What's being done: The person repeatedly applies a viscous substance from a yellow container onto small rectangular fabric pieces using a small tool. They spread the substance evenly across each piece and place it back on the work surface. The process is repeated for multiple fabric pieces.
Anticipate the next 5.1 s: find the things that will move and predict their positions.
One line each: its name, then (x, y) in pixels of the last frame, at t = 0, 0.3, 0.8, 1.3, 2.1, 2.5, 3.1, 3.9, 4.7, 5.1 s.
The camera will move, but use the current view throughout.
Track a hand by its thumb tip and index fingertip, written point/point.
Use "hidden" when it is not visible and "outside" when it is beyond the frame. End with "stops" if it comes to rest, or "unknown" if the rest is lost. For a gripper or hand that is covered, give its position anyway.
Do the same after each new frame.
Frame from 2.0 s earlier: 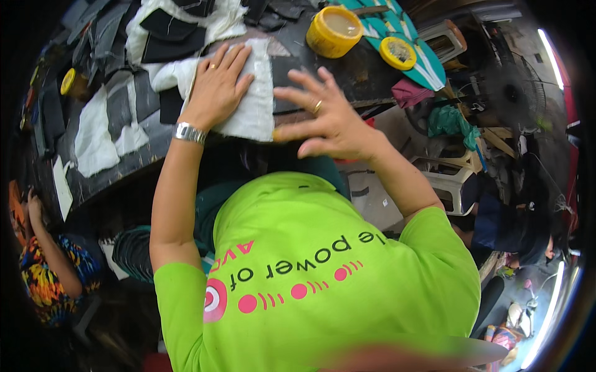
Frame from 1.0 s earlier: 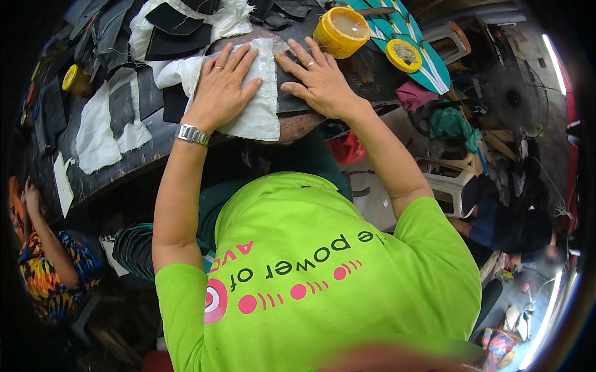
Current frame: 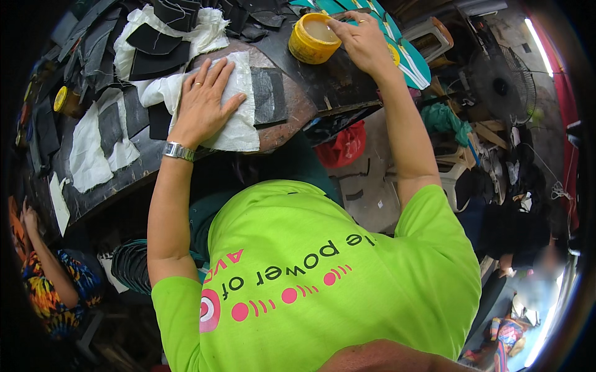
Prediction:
white fabric piece with black rectangular patch: (238, 102) (238, 102) (238, 102) (238, 103) (153, 163) (81, 174) (87, 154) (77, 164) stops
white fabric piece with black rectangular patch: (160, 98) (160, 98) (160, 98) (160, 98) (160, 98) (160, 98) (160, 98) (160, 98) (187, 102) (211, 111)
right hand: (330, 26)/(329, 23) (328, 33)/(338, 31) (276, 92)/(268, 69) (290, 140)/(269, 122) (288, 84)/(305, 34) (279, 95)/(292, 44) (283, 97)/(293, 45) (305, 75)/(308, 42) (299, 85)/(313, 88) (241, 106)/(246, 44)

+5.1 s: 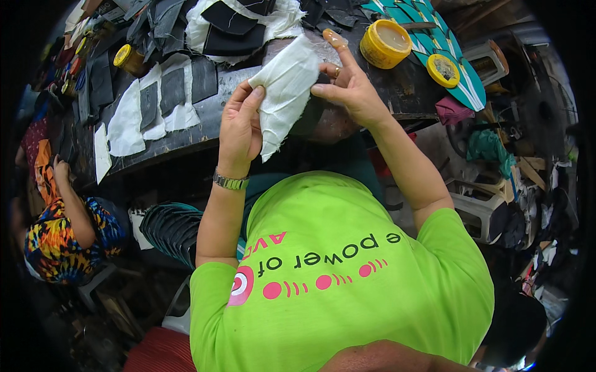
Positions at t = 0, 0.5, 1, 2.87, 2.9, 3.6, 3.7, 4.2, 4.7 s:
left hand: (256, 89)/(264, 79) (244, 99)/(235, 79) (226, 120)/(229, 112) (321, 95)/(294, 51) (319, 93)/(292, 51) (314, 112)/(296, 53) (315, 112)/(295, 52) (311, 118)/(291, 53) (309, 124)/(290, 53)
right hand: (313, 93)/(322, 37) (327, 87)/(337, 34) (342, 98)/(351, 38) (328, 60)/(326, 39) (326, 61)/(328, 39) (321, 61)/(310, 41) (312, 70)/(307, 52) (300, 79)/(303, 48) (321, 94)/(307, 80)

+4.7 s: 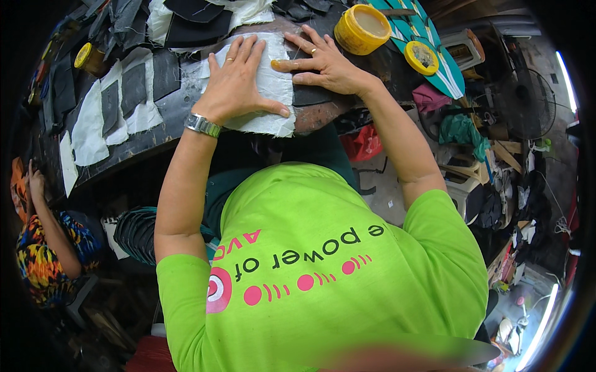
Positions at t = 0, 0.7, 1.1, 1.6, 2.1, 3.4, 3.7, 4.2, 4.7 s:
white fabric piece with black rectangular patch: (264, 86) (265, 76) (269, 72) (272, 74) (270, 72) (265, 78) stops
left hand: (280, 116)/(259, 40) (264, 53)/(264, 28) (263, 51)/(260, 26) (264, 50)/(261, 25) (265, 51)/(259, 27) (262, 59)/(260, 34) (262, 59)/(260, 33) (267, 61)/(259, 33) (267, 67)/(258, 34)
right hand: (293, 83)/(277, 68) (297, 105)/(281, 86) (300, 122)/(282, 103) (300, 157)/(283, 131) (288, 154)/(284, 111) (291, 71)/(285, 40) (304, 90)/(287, 66) (384, 34)/(368, 30) (359, 50)/(365, 66)

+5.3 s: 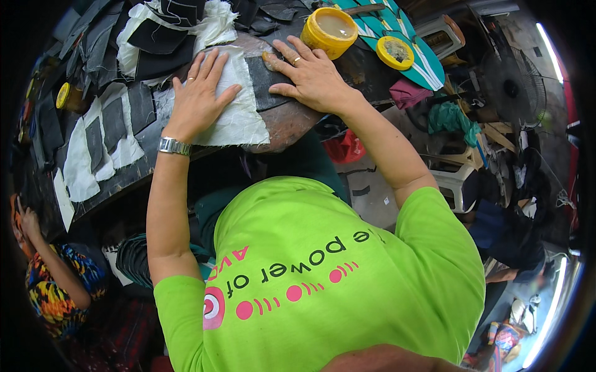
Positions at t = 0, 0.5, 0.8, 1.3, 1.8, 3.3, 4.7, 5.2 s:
white fabric piece with black rectangular patch: (238, 100) (237, 102) (236, 99) (236, 101) (237, 101) (233, 101) (126, 144) (129, 141)
left hand: (236, 88)/(223, 55) (231, 87)/(218, 56) (230, 89)/(219, 55) (231, 90)/(218, 56) (248, 94)/(217, 55) (254, 98)/(218, 55) (114, 158)/(94, 137) (104, 132)/(91, 108)
right hand: (272, 89)/(266, 57) (287, 119)/(267, 106) (310, 83)/(286, 80) (292, 96)/(277, 85) (291, 89)/(278, 74) (272, 68)/(270, 35) (182, 78)/(167, 12) (192, 108)/(173, 64)

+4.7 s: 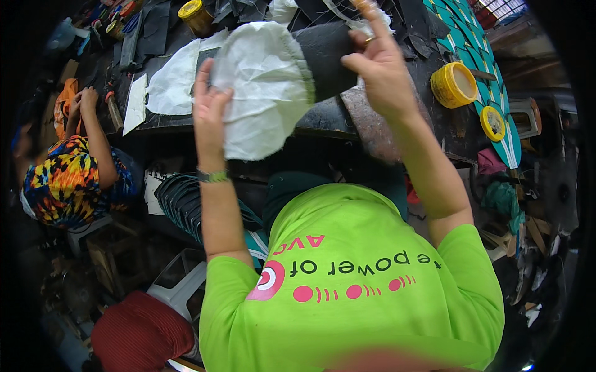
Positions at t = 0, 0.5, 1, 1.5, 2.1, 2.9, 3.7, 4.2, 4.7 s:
white fabric piece with black rectangular patch: (277, 84) (258, 84) stops
white fabric piece with black rectangular patch: (318, 10) (318, 10) (318, 10) outside (355, 60) (369, 113) stops
left hand: (230, 91)/(213, 62) (218, 65)/(215, 36) (263, 47)/(265, 19) (321, 38)/(314, 15) (320, 19)/(324, 13) (406, 141)/(405, 97) (389, 108)/(387, 78) (377, 103)/(380, 77) (375, 96)/(379, 73)
right hand: (349, 60)/outside (326, 88)/(326, 42) (344, 44)/outside (384, 4)/outside (441, 93)/(445, 70) (472, 104)/(469, 91) (409, 108)/(397, 89) (382, 99)/(390, 72) (393, 131)/(386, 110)

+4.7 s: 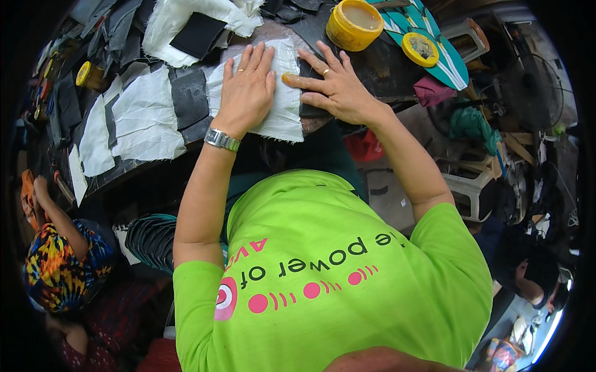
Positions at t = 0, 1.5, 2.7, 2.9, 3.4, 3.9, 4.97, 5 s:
left hand: (270, 73)/(268, 48) (275, 68)/(271, 42) (274, 69)/(273, 43) stops
right hand: (301, 100)/(287, 82) (294, 63)/(289, 46) (341, 39)/(345, 53) (306, 78)/(296, 57) (313, 114)/(294, 92) (323, 77)/(313, 58) (336, 117)/(325, 93) (337, 123)/(326, 101)

